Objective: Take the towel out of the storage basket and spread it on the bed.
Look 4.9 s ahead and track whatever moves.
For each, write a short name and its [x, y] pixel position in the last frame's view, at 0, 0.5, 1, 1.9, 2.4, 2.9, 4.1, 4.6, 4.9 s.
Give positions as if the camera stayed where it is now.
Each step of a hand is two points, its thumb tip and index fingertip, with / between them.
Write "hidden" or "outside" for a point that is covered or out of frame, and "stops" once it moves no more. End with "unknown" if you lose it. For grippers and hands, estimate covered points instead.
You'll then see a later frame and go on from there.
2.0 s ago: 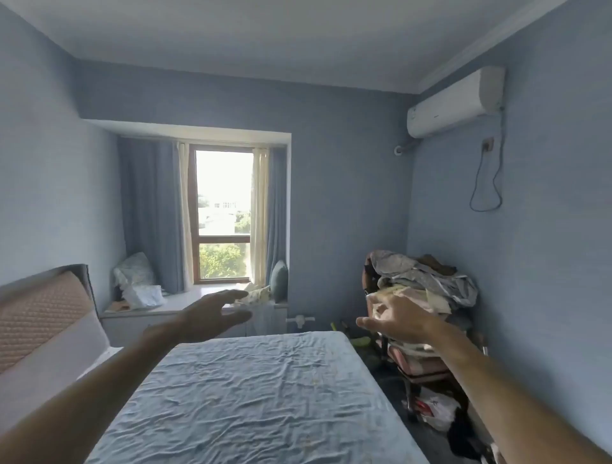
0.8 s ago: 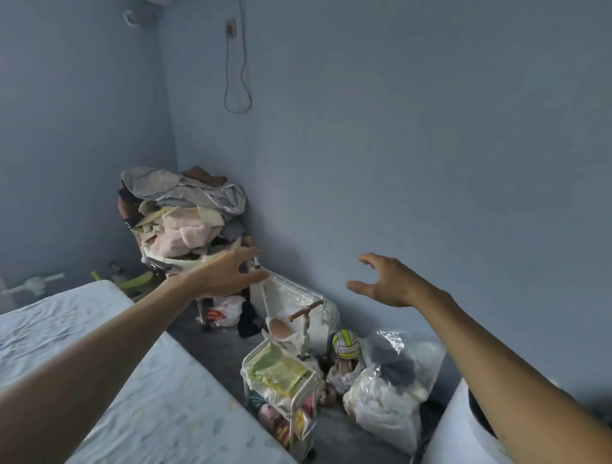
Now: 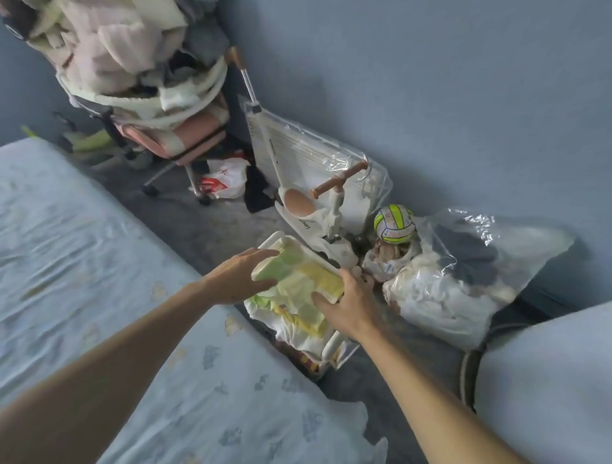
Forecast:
green and yellow towel: [298, 284] [296, 288] [296, 292] [284, 274] [52, 361] hidden outside outside outside
left hand: [277, 282]/[278, 252] [267, 281]/[276, 265] [272, 281]/[280, 269] [253, 268]/[251, 250] outside unknown
right hand: [313, 293]/[339, 270] [311, 300]/[333, 280] [317, 308]/[336, 285] [312, 276]/[320, 244] [99, 353]/[109, 291] unknown

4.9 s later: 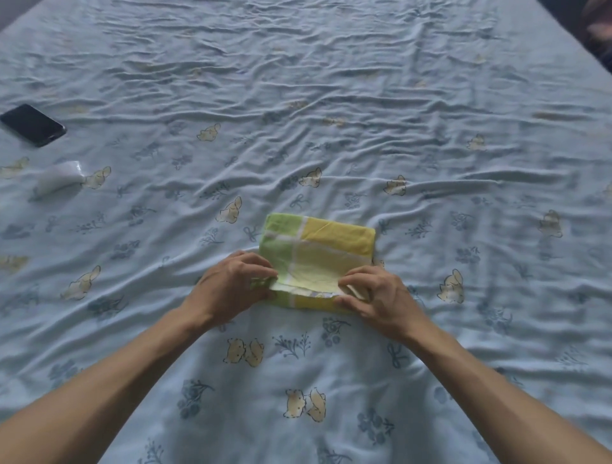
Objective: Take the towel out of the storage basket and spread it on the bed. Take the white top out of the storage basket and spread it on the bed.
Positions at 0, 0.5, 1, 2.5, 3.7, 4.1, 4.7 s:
green and yellow towel: [316, 261] [304, 241] [336, 155] [315, 122] hidden hidden hidden
left hand: [276, 291]/[279, 273] [272, 265]/[273, 269] [281, 157]/[284, 161] [280, 231]/[281, 227] [247, 454]/[244, 447] [237, 426]/[231, 306] unknown
right hand: [336, 297]/[340, 282] [351, 272]/[344, 275] [367, 173]/[360, 174] [343, 249]/[353, 240] [349, 459]/[341, 450] [397, 427]/[415, 336] unknown

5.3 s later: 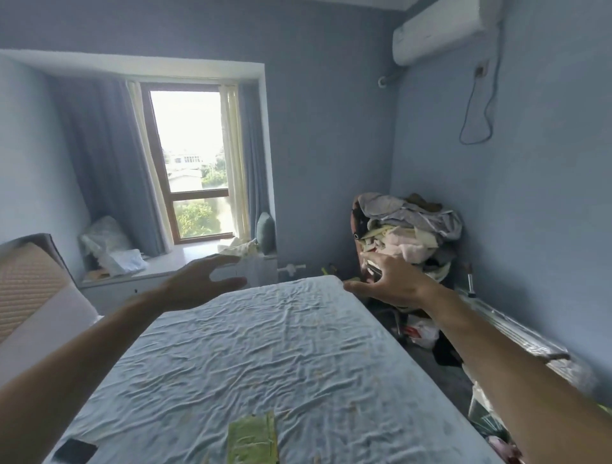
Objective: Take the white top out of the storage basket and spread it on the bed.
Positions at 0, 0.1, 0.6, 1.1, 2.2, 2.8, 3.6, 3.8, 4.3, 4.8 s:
white buttoned top: hidden [521, 414] [521, 414] [521, 414] [521, 414] [523, 424] [529, 395] [539, 366] [553, 300] [521, 289]
left hand: [249, 278]/[242, 259] [291, 275]/[281, 256] [540, 295]/[504, 275] outside [534, 372]/[535, 361] [510, 416]/[509, 400] [514, 390]/[516, 373] [524, 361]/[523, 343] [526, 297]/[520, 277] [495, 288]/[480, 262]
right hand: [344, 286]/[361, 252] [380, 288]/[395, 256] outside outside [561, 388]/[574, 396] [532, 427]/[560, 436] [544, 409]/[568, 402] [554, 376]/[574, 367] [584, 308]/[591, 291] [556, 291]/[553, 271]

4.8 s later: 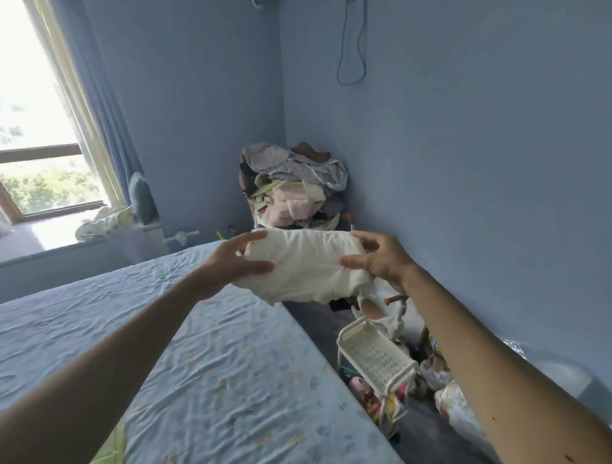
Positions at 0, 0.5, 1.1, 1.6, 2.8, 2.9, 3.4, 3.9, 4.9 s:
white buttoned top: [304, 264] [112, 304] outside outside [93, 439] [92, 438] [85, 431] [84, 428] [107, 418]
left hand: [274, 267]/[269, 234] [63, 316]/[65, 272] outside outside outside/[66, 458] outside/[65, 460] [52, 443]/[60, 438] [49, 439]/[53, 434] [77, 388]/[77, 389]
right hand: [336, 262]/[348, 234] [167, 288]/[190, 248] outside [24, 392]/[50, 356] [134, 444]/[121, 429] [130, 439]/[121, 431] [114, 428]/[114, 423] [110, 407]/[110, 407] [129, 369]/[139, 372]

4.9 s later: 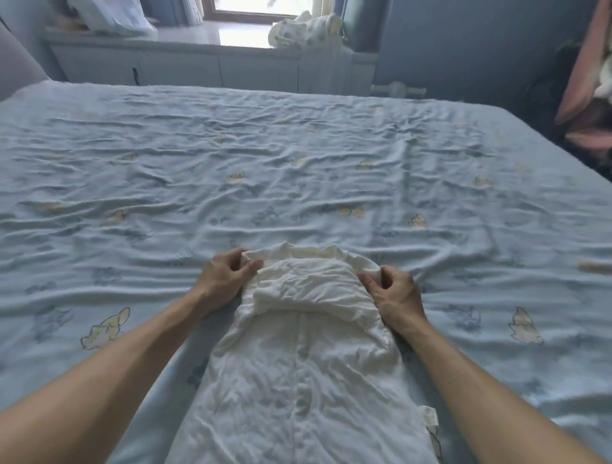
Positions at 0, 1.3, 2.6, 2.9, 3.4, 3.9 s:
left hand: [261, 258]/[258, 259] [260, 302]/[264, 270] [152, 204]/[146, 190] [124, 283]/[113, 279] [241, 291]/[245, 257] [293, 303]/[293, 266]
right hand: [359, 271]/[376, 289] [467, 306]/[477, 317] [378, 312]/[413, 285] [375, 314]/[408, 296] [377, 312]/[408, 307] [309, 275]/[304, 273]

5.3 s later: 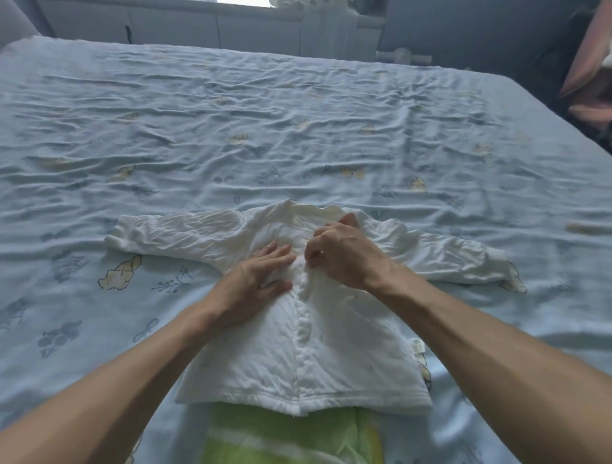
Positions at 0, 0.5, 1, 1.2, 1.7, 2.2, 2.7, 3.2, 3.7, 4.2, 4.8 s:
white buttoned top: [304, 306] [309, 302] [307, 301] [306, 299] [314, 299] [309, 298] [319, 297] [328, 296] [330, 300] [318, 303] [302, 303]
left hand: [291, 282]/[297, 250] [293, 282]/[297, 249] [292, 313]/[297, 278] [291, 314]/[296, 277] [291, 319]/[301, 275] [290, 358]/[301, 318] [289, 360]/[298, 317] [297, 358]/[301, 318] [323, 286]/[299, 269] [229, 226]/[226, 222] [177, 257]/[170, 241]
right hand: [313, 258]/[309, 262] [359, 284]/[351, 282] [309, 294]/[307, 292] [329, 301]/[329, 297] [360, 322]/[341, 302] [305, 334]/[306, 334] [419, 352]/[421, 348] [477, 326]/[471, 327] [348, 313]/[364, 259] [345, 317]/[363, 263] [343, 317]/[357, 265]

